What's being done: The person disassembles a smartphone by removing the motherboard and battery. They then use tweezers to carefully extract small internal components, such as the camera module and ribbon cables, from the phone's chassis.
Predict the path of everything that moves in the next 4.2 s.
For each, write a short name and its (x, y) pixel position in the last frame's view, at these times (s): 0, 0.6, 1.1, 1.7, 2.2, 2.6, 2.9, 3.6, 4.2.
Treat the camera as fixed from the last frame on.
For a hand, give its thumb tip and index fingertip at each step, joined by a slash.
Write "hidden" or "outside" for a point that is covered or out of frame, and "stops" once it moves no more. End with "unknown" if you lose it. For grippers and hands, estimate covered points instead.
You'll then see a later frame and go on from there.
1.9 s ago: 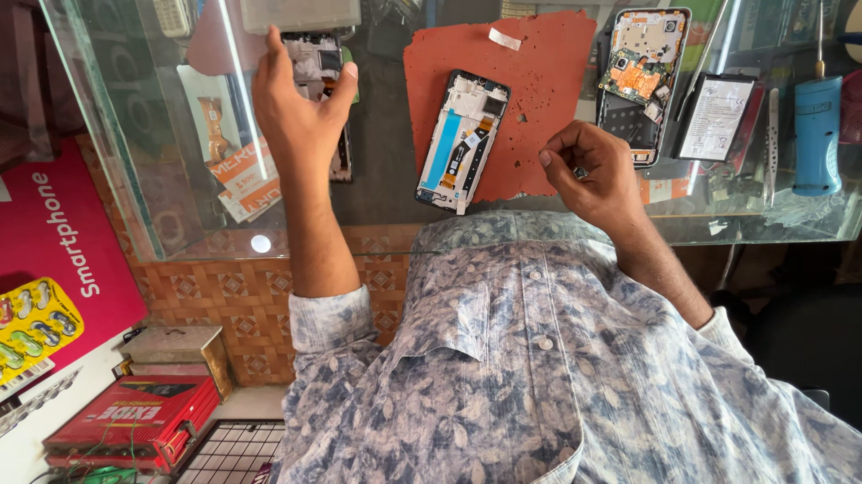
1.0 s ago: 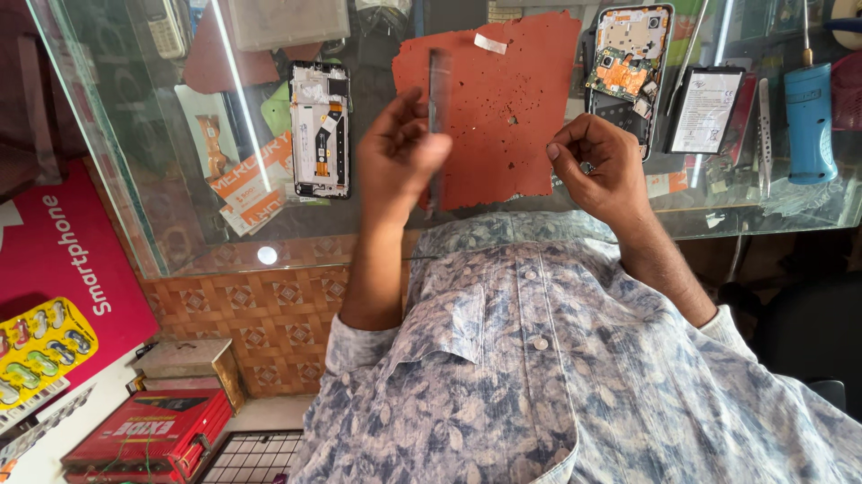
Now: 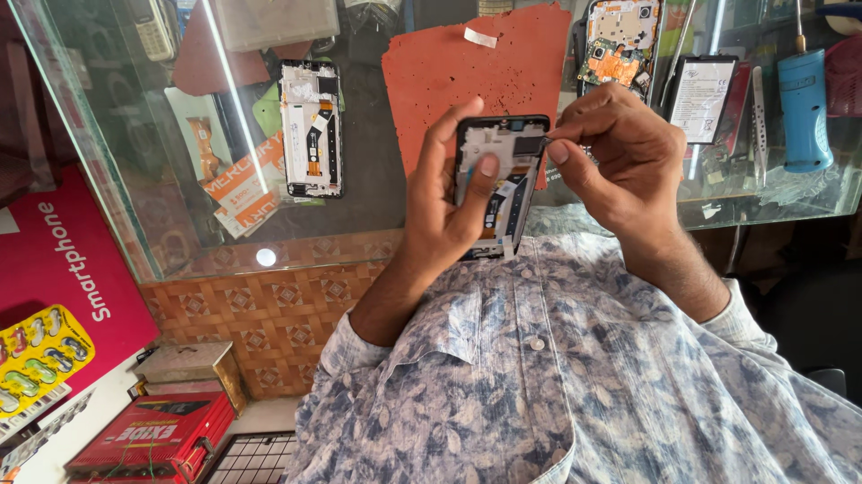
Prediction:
phone display frame with blue strip: (501, 186) (468, 183) (458, 177) (457, 178) (473, 183) (475, 187) (472, 189) (486, 199) (488, 199)
metal tweezers: (760, 126) (760, 126) (760, 126) (760, 126) (792, 94) (597, 129) (592, 140) (561, 192) (558, 190)
small white tape strip: (508, 247) (497, 248) (489, 241) (489, 244) (499, 251) (502, 252) (501, 254) (510, 269) (513, 269)
left hand: (493, 161)/(476, 104) (456, 153)/(433, 105) (444, 144)/(423, 104) (447, 145)/(423, 98) (467, 147)/(444, 97) (469, 151)/(446, 100) (466, 152)/(442, 104) (478, 160)/(454, 105) (479, 159)/(456, 104)
right hand: (558, 153)/(563, 143) (512, 121)/(524, 119) (508, 128)/(534, 120) (696, 117)/(706, 110) (777, 133)/(786, 119) (579, 131)/(603, 119) (574, 136)/(579, 124) (547, 185)/(568, 186) (543, 184)/(561, 185)

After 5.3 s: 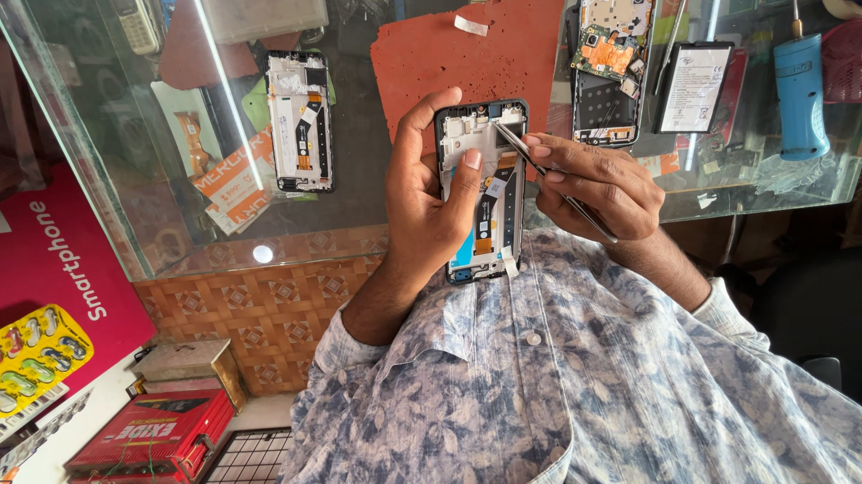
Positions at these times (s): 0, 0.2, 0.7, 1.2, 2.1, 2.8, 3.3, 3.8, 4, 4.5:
metal tweezers: (555, 181) (555, 180) (558, 179) (560, 172) (559, 180) (556, 179) (559, 177) (569, 175) (570, 173) (597, 123)
right hand: (546, 167)/(559, 175) (543, 165)/(558, 174) (549, 159)/(562, 173) (556, 155)/(566, 169) (542, 173)/(567, 166) (543, 169)/(565, 173) (549, 159)/(563, 170) (562, 148)/(571, 170) (566, 148)/(573, 170) (603, 108)/(603, 129)

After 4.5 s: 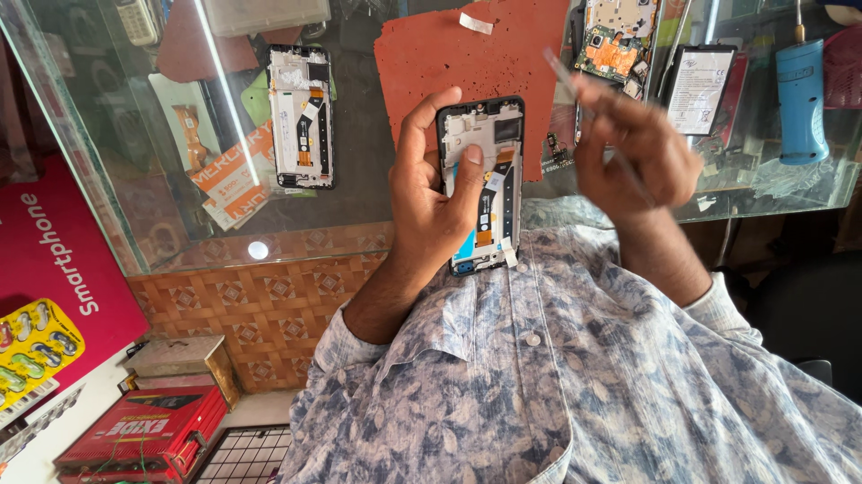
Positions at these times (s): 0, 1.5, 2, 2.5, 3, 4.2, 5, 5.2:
phone display frame with blue strip: (482, 186) (453, 173) (445, 175) (459, 184) (477, 190) (491, 194) (505, 198) (492, 189)
metal tweezers: (597, 124) (538, 71) (530, 61) stops
small white tape strip: (509, 253) (490, 238) (483, 238) (492, 249) (501, 254) (508, 254) (506, 256) (500, 248)
left hand: (475, 149)/(453, 93) (441, 139)/(416, 90) (431, 141)/(403, 94) (450, 147)/(423, 103) (472, 152)/(449, 104) (497, 160)/(478, 112) (508, 176)/(494, 124) (495, 164)/(479, 115)
right hand: (602, 108)/(603, 129) (514, 93)/(538, 44) (524, 122)/(515, 104) (508, 136)/(515, 131) (560, 117)/(564, 110) (521, 135)/(524, 128) (537, 143)/(544, 125) (525, 146)/(523, 118)

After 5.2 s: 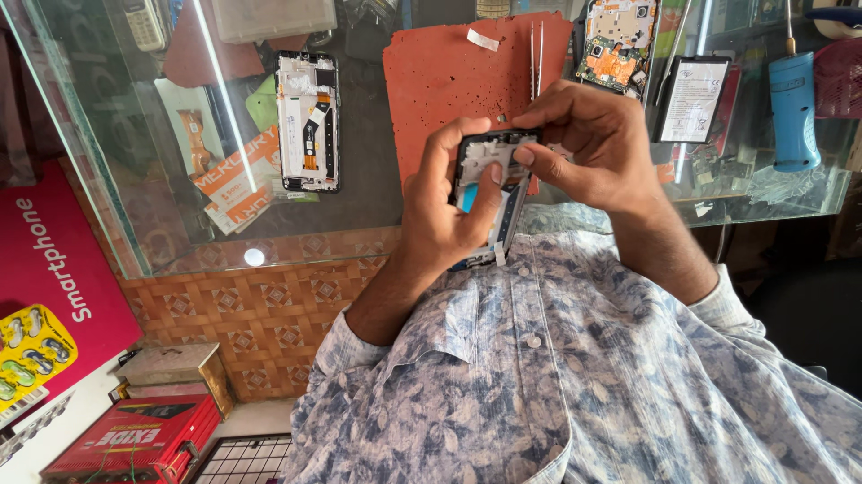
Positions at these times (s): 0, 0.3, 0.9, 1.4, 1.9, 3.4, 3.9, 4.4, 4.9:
phone display frame with blue strip: (493, 196) (481, 195) (475, 201) (429, 192) (410, 143) (402, 135) stops
phone display frame with white backing: (308, 122) (308, 122) (308, 122) (308, 122) (308, 122) (296, 152) (301, 194) (309, 212) (292, 188)
metal tweezers: (536, 70) (536, 70) (536, 70) (536, 70) (536, 70) (462, 66) (466, 73) (457, 80) (454, 77)
small white tape strip: (500, 254) (495, 250) (505, 249) (461, 248) (449, 197) (456, 191) stops
left hand: (496, 171)/(481, 124) (484, 163)/(465, 121) (475, 166)/(453, 129) (403, 157)/(415, 107) (392, 109)/(395, 88) (326, 157)/(321, 107) (336, 229)/(346, 82) (350, 256)/(369, 107) (322, 204)/(357, 73)
right hand: (525, 154)/(524, 127) (502, 137)/(509, 126) (491, 138)/(494, 129) (456, 119)/(466, 116) (450, 140)/(454, 105) (499, 99)/(496, 75) (497, 92)/(500, 72) (495, 102)/(489, 77) (479, 97)/(483, 82)

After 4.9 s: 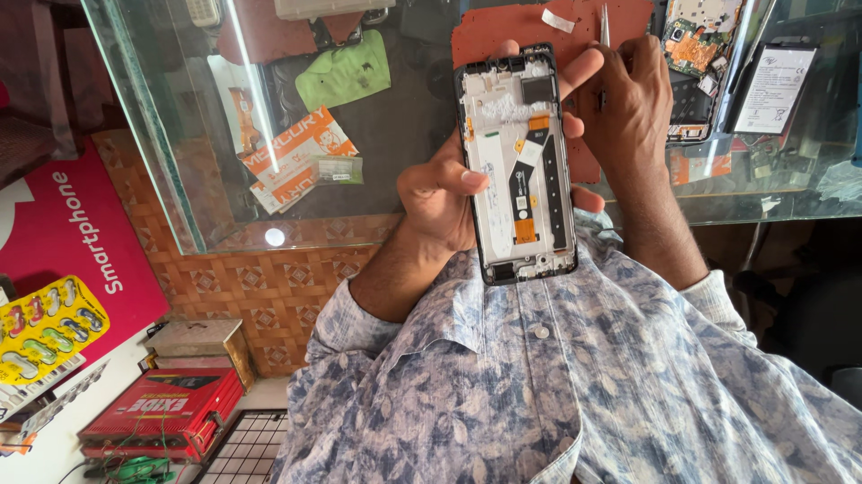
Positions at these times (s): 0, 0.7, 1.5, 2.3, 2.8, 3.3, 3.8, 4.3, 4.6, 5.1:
phone display frame with white backing: (517, 164) (515, 144) (485, 117) (426, 119) (433, 133) (495, 136) (502, 138) (429, 122) (417, 107) (421, 101)
metal tweezers: (605, 48) (602, 44) (598, 40) (591, 81) (591, 81) (591, 81) (591, 81) (591, 81) (591, 81) (610, 67)
left hand: (476, 184)/(522, 39) (461, 132)/(538, 24) (415, 72)/(510, 29) (360, 84)/(423, 52) (371, 95)/(438, 73) (424, 94)/(526, 92) (429, 96)/(539, 91) (389, 73)/(409, 69) (399, 77)/(379, 53) (507, 97)/(486, 48)
right hand: (590, 75)/(598, 58) (581, 78)/(591, 74) (587, 94)/(588, 59) (665, 142)/(731, 109) (590, 160)/(593, 157) (558, 177)/(553, 178) (579, 192)/(565, 198) (634, 151)/(619, 157) (614, 137)/(621, 136) (610, 98)/(622, 100)

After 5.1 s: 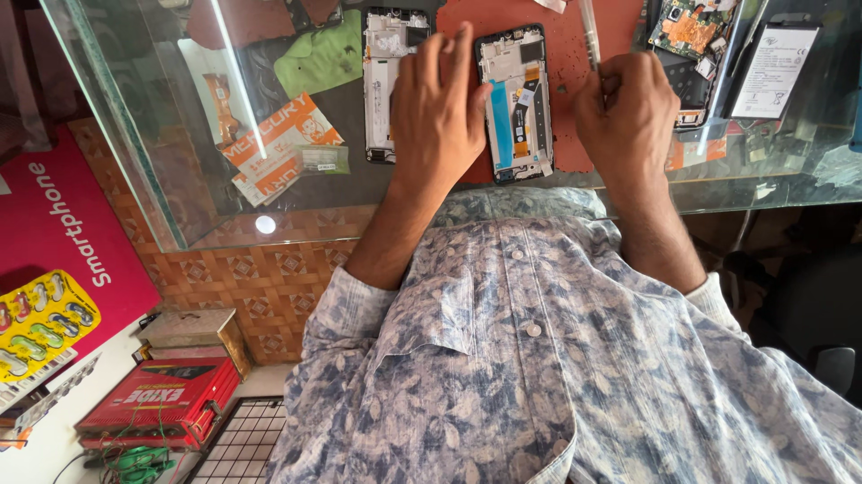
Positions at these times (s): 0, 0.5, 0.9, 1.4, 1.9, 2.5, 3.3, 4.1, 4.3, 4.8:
phone display frame with blue strip: (515, 104) (519, 109) (496, 88) (474, 71) (478, 76) (489, 81) (521, 58) (491, 51) stops
metal tweezers: (591, 47) (583, 54) (594, 74) (631, 111) (542, 177) (592, 123) (614, 109) hidden hidden hidden
phone battery with white label: (773, 73) (773, 73) (773, 73) (773, 73) (773, 73) (773, 73) (773, 73) (773, 73) (746, 61) (753, 69)
small white tape strip: (545, 165) (550, 169) (532, 155) (514, 134) (518, 134) (538, 118) (582, 79) hidden hidden hidden
left hand: (485, 80)/(460, 28) (525, 72)/(477, 32) (488, 76)/(465, 38) (430, 69)/(467, 33) (414, 65)/(490, 24) (436, 63)/(507, 34) (500, 72)/(465, 29) (623, 80)/(648, 15) (616, 53)/outside (594, 53)/(610, 29)
right hand: (593, 80)/(605, 82) (587, 89)/(586, 89) (597, 104)/(601, 100) (615, 101)/(624, 101) (524, 151)/(525, 136) (556, 107)/(568, 118) (629, 130)/(629, 109) (711, 98)/(735, 68) (685, 104)/(719, 55) (683, 98)/(705, 68)

